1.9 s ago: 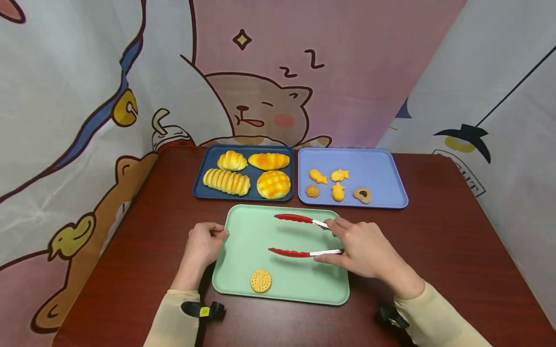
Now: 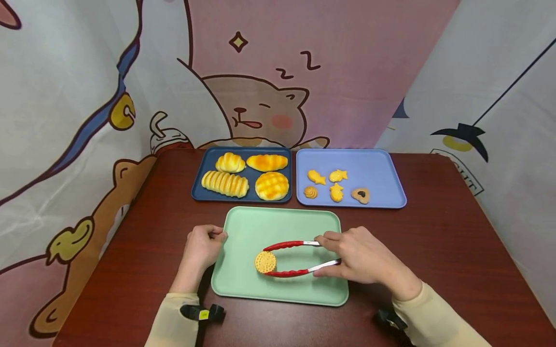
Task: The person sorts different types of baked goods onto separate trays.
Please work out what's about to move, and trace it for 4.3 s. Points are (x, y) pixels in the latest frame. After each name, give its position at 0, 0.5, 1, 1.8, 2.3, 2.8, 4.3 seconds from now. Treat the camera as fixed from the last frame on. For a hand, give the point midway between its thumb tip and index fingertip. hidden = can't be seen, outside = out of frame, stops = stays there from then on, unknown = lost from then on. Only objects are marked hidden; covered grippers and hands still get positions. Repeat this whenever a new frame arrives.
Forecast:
red-tipped metal tongs: (309, 270) (314, 260) (323, 247) (336, 226) (349, 208) (363, 199) (382, 196)
round yellow dotted cracker: (265, 262) (270, 249) (282, 231) (300, 207) (317, 187) (336, 175) (352, 169)
right hand: (322, 261) (327, 253) (339, 241) (355, 219) (369, 203) (383, 195) (404, 196)

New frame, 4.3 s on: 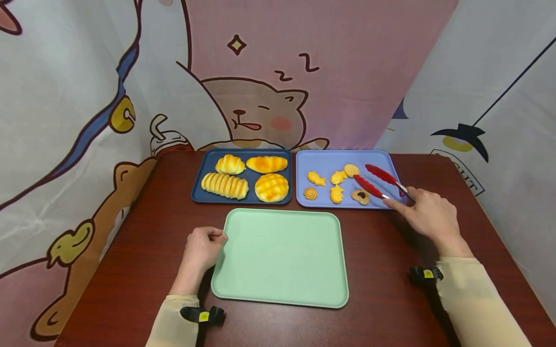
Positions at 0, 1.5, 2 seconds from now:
red-tipped metal tongs: (382, 197) (381, 257) hidden
right hand: (404, 196) (409, 251) unknown

